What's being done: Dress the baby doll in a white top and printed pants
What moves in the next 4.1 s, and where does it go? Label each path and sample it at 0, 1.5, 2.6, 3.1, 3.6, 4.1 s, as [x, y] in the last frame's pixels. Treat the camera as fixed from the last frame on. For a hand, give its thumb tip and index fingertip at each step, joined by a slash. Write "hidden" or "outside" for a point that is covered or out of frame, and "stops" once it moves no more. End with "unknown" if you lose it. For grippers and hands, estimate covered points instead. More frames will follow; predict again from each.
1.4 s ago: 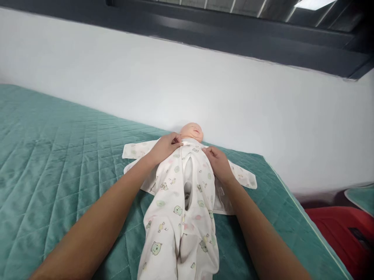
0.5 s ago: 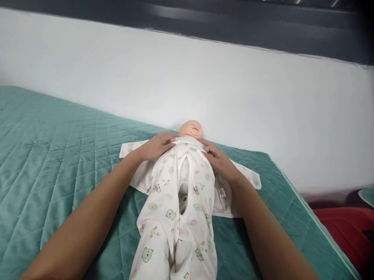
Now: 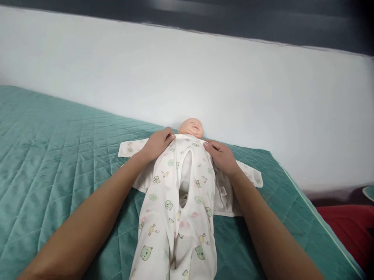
white printed baby pants: [180, 204] [178, 200] [175, 220] [175, 239] [177, 212] [178, 227]
left hand: [175, 135]/[172, 140] [165, 155]/[171, 142] outside outside outside outside
right hand: [205, 143]/[204, 151] [206, 160]/[200, 146] outside outside outside outside

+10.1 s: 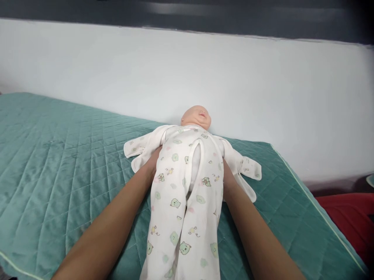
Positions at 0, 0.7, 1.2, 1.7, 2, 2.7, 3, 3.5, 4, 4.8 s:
baby doll: [193, 144] [192, 144] [190, 145] [189, 150] [189, 154] [189, 154] [189, 154] [189, 154] [189, 154] [192, 147]
white printed baby pants: [187, 198] [189, 193] [188, 187] [186, 186] [184, 194] [183, 202] [182, 208] [183, 218] [183, 189] [186, 187]
right hand: [208, 155]/[203, 155] [208, 158]/[206, 153] [214, 145]/[203, 144] [218, 160]/[206, 153] [218, 241]/[217, 207] outside/[206, 247] outside/[210, 266] outside [211, 206]/[203, 195] [201, 200]/[194, 183]

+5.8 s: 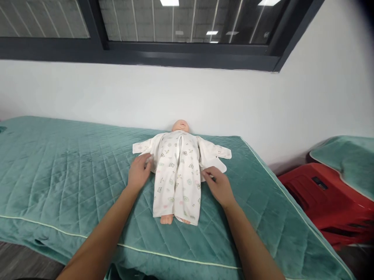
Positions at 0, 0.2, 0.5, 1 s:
left hand: [150, 161]/[152, 156] [147, 160]/[139, 156] [140, 157]/[138, 160] [131, 154]/[131, 160]
right hand: [206, 172]/[204, 175] [219, 169]/[220, 167] [219, 165]/[223, 165] [227, 153]/[225, 153]

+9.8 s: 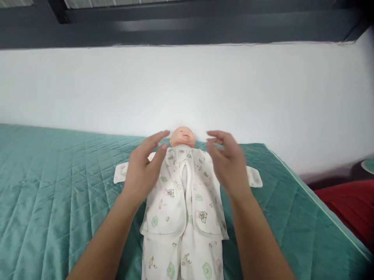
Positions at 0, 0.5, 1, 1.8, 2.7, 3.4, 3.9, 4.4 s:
white long-sleeved baby top: [185, 190] [185, 187] [186, 184] [186, 187] [187, 188] [186, 187] [185, 182] [184, 179]
left hand: [166, 147]/[169, 134] [176, 152]/[179, 151] [179, 147]/[178, 151] [182, 153]/[183, 151] [178, 155]/[187, 151] [178, 150]/[182, 152] [171, 149]/[176, 146] [176, 167]/[179, 165]
right hand: [211, 143]/[209, 134] [190, 152]/[194, 155] [194, 148]/[192, 154] [181, 161]/[182, 156] [188, 150]/[185, 151] [188, 150]/[184, 157] [189, 156]/[184, 155] [185, 171]/[187, 165]

